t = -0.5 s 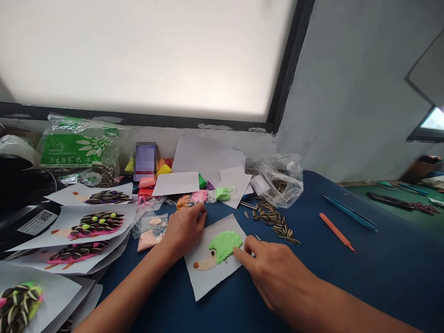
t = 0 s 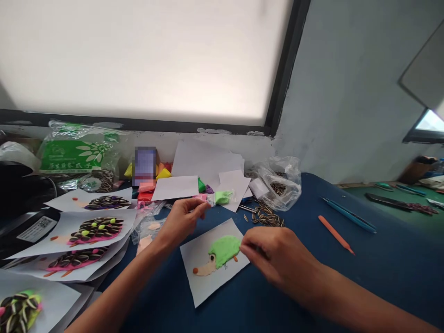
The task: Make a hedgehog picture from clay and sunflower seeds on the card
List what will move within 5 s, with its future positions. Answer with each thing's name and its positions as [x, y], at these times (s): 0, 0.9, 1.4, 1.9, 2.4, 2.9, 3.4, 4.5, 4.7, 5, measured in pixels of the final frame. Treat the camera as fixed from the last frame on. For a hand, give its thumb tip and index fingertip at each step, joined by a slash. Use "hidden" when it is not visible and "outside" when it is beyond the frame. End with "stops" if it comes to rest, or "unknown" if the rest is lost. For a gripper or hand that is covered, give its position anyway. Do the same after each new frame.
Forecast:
small brown clay leg piece: hidden [230, 221] [229, 264] [227, 264] stops
left hand: [213, 203]/[211, 213] [237, 215]/[224, 238] [212, 221]/[213, 227] [209, 222]/[213, 224] [212, 228]/[212, 230] [211, 235]/[211, 232] stops
right hand: [244, 245]/[248, 258] [229, 221]/[229, 227] [234, 258]/[234, 269] [230, 261]/[233, 272] [229, 263]/[232, 273] [236, 269]/[231, 278] [241, 279]/[228, 274] stops

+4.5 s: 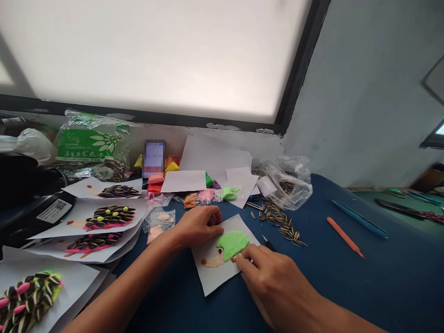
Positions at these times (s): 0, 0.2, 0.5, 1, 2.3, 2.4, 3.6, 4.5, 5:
right hand: [248, 276]/[236, 270] [248, 278]/[235, 270] [247, 275]/[235, 271] [249, 279]/[235, 269] [250, 281]/[236, 269] [251, 282]/[237, 272] [248, 262]/[236, 265] [246, 266]/[239, 267] unknown

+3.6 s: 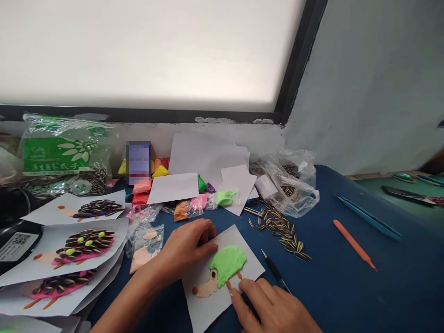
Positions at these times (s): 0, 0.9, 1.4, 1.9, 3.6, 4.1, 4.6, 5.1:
small brown clay leg piece: [229, 286] [229, 286] [228, 285] [228, 283] [227, 285] [220, 291] stops

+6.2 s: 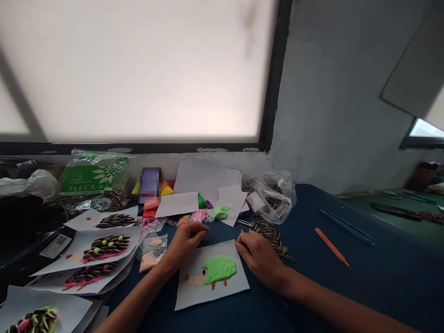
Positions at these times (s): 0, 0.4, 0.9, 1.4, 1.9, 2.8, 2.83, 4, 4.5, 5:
thin metal rod tool: [244, 222] [244, 222] [244, 222] [244, 222] [244, 222] hidden hidden [242, 214] [252, 217] [269, 236]
pile of striped sunflower seeds: [268, 234] [268, 234] [261, 234] [254, 234] [254, 243] [249, 245] [249, 245] [253, 246] stops
left hand: [209, 233]/[211, 234] [212, 231]/[207, 243] [212, 234]/[209, 243] [215, 236]/[213, 246] stops
right hand: [236, 244]/[238, 254] [235, 243]/[244, 258] [249, 227]/[245, 234] [259, 239]/[253, 238] [269, 245]/[252, 224] [242, 227]/[238, 223] [242, 226]/[238, 223] [249, 208]/[244, 204] [263, 214]/[259, 218] [285, 244]/[286, 255]

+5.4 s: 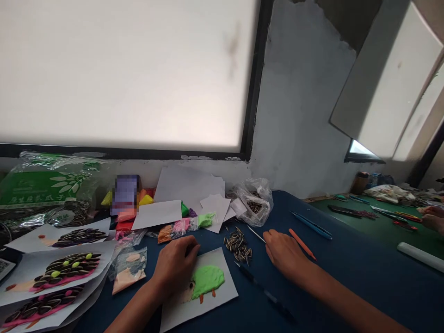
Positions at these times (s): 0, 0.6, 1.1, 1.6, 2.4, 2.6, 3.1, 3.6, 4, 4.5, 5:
white card with green clay hedgehog: [199, 287] [199, 287] [199, 287] [199, 287] [198, 296] [199, 297] [200, 300] stops
thin metal rod tool: [259, 237] [261, 246] [259, 245] stops
pile of striped sunflower seeds: [238, 245] [238, 245] [232, 248] [232, 245] [229, 246] [230, 245] [230, 241] [227, 245] [224, 240] stops
left hand: [196, 246]/[196, 254] [196, 246]/[196, 254] [196, 246]/[195, 254] [196, 245]/[195, 255] [197, 250]/[195, 257] [200, 256]/[199, 262] [201, 258]/[201, 264] [204, 253]/[200, 262] [200, 241]/[194, 252] [201, 248]/[196, 256] [188, 270]/[191, 267]
right hand: [271, 244]/[267, 252] [270, 254]/[267, 259] [243, 255]/[233, 246] [252, 278]/[266, 289] [228, 239]/[226, 242] [230, 239]/[227, 242] [235, 254]/[235, 255] [224, 243]/[222, 248] [222, 241]/[223, 245] [226, 239]/[223, 243] [224, 246]/[222, 250]

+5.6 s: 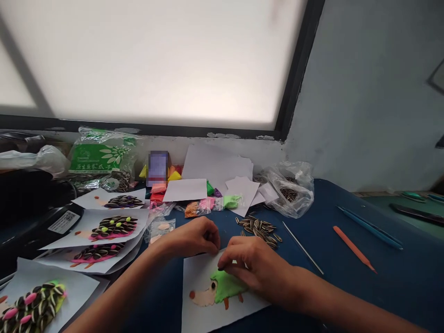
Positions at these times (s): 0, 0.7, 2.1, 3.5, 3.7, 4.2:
single sunflower seed: [221, 268] [215, 274] [229, 229] [214, 275] stops
left hand: [216, 252]/[217, 252] [215, 253]/[216, 251] [234, 230]/[226, 242] [209, 249]/[219, 247] stops
right hand: [228, 267]/[217, 270] [222, 273]/[212, 277] [231, 231]/[225, 232] [220, 275]/[214, 280] [220, 273]/[214, 280] [220, 273]/[223, 284]

